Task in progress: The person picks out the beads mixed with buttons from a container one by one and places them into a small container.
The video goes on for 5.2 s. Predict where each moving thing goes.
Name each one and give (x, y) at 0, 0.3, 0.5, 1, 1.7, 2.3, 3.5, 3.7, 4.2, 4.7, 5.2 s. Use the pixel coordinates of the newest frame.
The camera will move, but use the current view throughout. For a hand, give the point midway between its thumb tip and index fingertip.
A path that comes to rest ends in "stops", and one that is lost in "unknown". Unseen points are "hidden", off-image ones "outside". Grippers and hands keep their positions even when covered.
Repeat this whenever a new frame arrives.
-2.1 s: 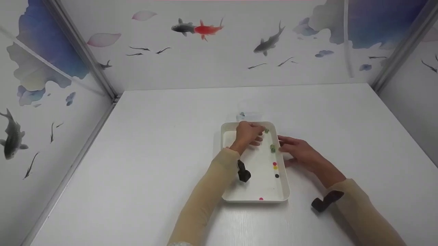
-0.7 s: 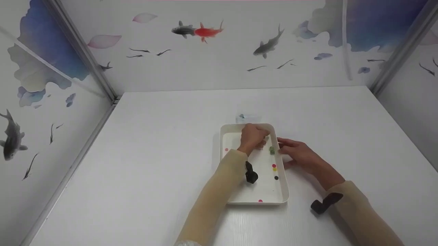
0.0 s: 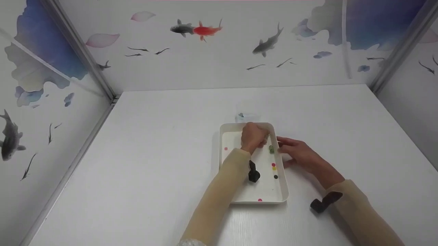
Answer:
left hand: (268, 134) (268, 134) (269, 133) (269, 132) (269, 132) (267, 130) (260, 118) (260, 115) (258, 112) stops

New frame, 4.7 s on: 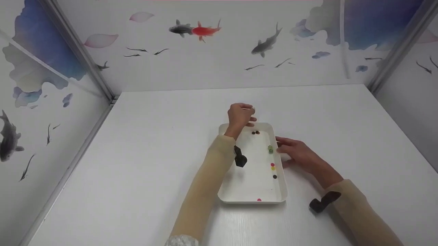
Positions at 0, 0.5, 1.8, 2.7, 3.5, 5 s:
left hand: (256, 110) (256, 110) (268, 124) (271, 134) (272, 142) (273, 149)

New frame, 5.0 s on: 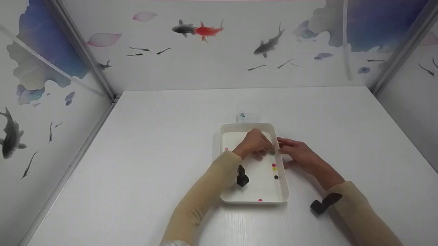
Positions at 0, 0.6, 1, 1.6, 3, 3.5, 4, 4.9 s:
left hand: (274, 149) (274, 148) (273, 147) (271, 140) (256, 116) (254, 111) stops

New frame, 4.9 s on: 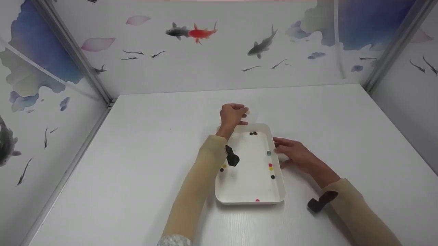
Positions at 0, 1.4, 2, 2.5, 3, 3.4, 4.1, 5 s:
left hand: (249, 109) (266, 119) (269, 129) (270, 136) (273, 143) (274, 146) (272, 151) (273, 153)

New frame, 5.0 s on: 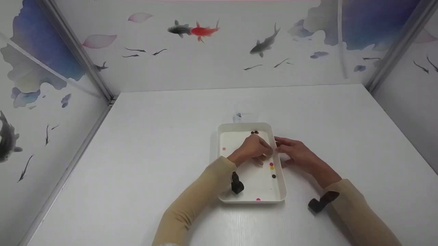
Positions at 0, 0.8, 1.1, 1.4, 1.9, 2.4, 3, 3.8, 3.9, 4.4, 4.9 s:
left hand: (274, 153) (271, 152) (272, 152) (271, 151) (269, 143) (267, 130) (257, 112) (256, 110) (255, 111) (253, 112) (252, 112)

